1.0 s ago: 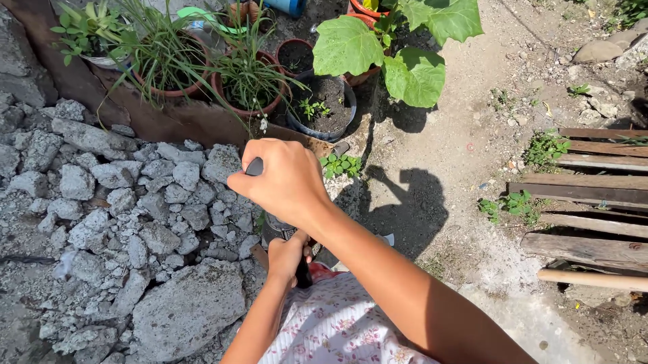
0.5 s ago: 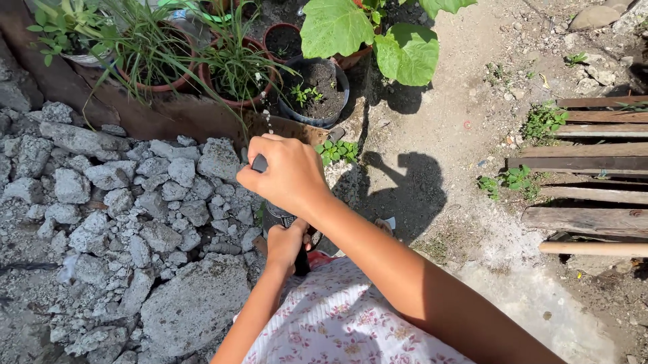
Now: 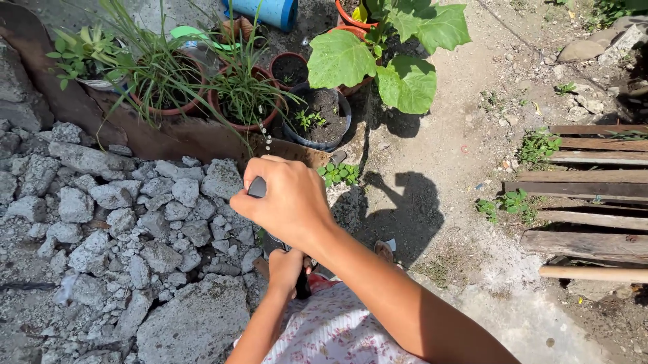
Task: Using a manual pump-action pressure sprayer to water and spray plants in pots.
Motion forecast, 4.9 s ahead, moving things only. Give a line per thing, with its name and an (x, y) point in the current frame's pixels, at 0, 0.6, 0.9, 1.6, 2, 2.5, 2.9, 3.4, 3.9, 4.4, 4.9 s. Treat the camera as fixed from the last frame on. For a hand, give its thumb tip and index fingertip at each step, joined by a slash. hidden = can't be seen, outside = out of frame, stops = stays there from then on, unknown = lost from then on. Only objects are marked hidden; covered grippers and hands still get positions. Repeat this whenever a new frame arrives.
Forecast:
black and grey pump sprayer: (277, 241) (266, 247) (246, 260) (201, 230) (219, 255) (229, 270) (216, 268) (222, 263) (222, 269) (219, 269) (219, 277)
left hand: (305, 248)/(307, 260) (296, 240)/(299, 248) (272, 241)/(269, 240) (241, 232)/(241, 246) (258, 245)/(257, 260) (260, 256)/(261, 269) (252, 248)/(255, 260) (254, 247)/(257, 260) (251, 254)/(257, 266) (254, 249)/(260, 263) (253, 248)/(257, 265)
right hand: (238, 199)/(255, 189) (204, 215)/(222, 201) (162, 238)/(180, 222) (104, 201)/(127, 180) (113, 244)/(136, 219) (143, 255)/(159, 233) (96, 262)/(119, 237) (150, 249)/(164, 228) (140, 265)/(155, 244) (98, 271)/(117, 243) (73, 290)/(94, 255)

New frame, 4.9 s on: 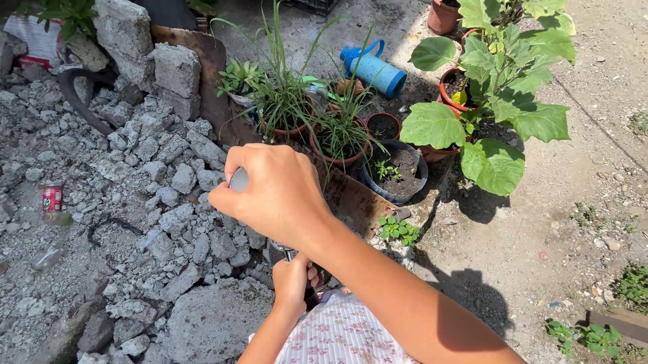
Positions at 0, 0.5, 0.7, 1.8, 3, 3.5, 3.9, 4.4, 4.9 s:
black and grey pump sprayer: (285, 249) (287, 244) (287, 245) (288, 248) (293, 254) (294, 251) (291, 248) (292, 249) (302, 253)
left hand: (310, 248)/(308, 264) (311, 247)/(310, 260) (313, 247)/(310, 259) (312, 245)/(313, 256) (313, 252)/(313, 266) (314, 247)/(318, 259) (311, 249)/(313, 261) (314, 245)/(321, 257) (323, 258)/(322, 269)
right hand: (218, 194)/(233, 182) (245, 208)/(257, 197) (238, 203)/(251, 194) (236, 199)/(250, 189) (256, 227)/(264, 216) (231, 215)/(242, 205) (249, 222)/(257, 212) (234, 202)/(248, 194) (270, 213)/(281, 205)

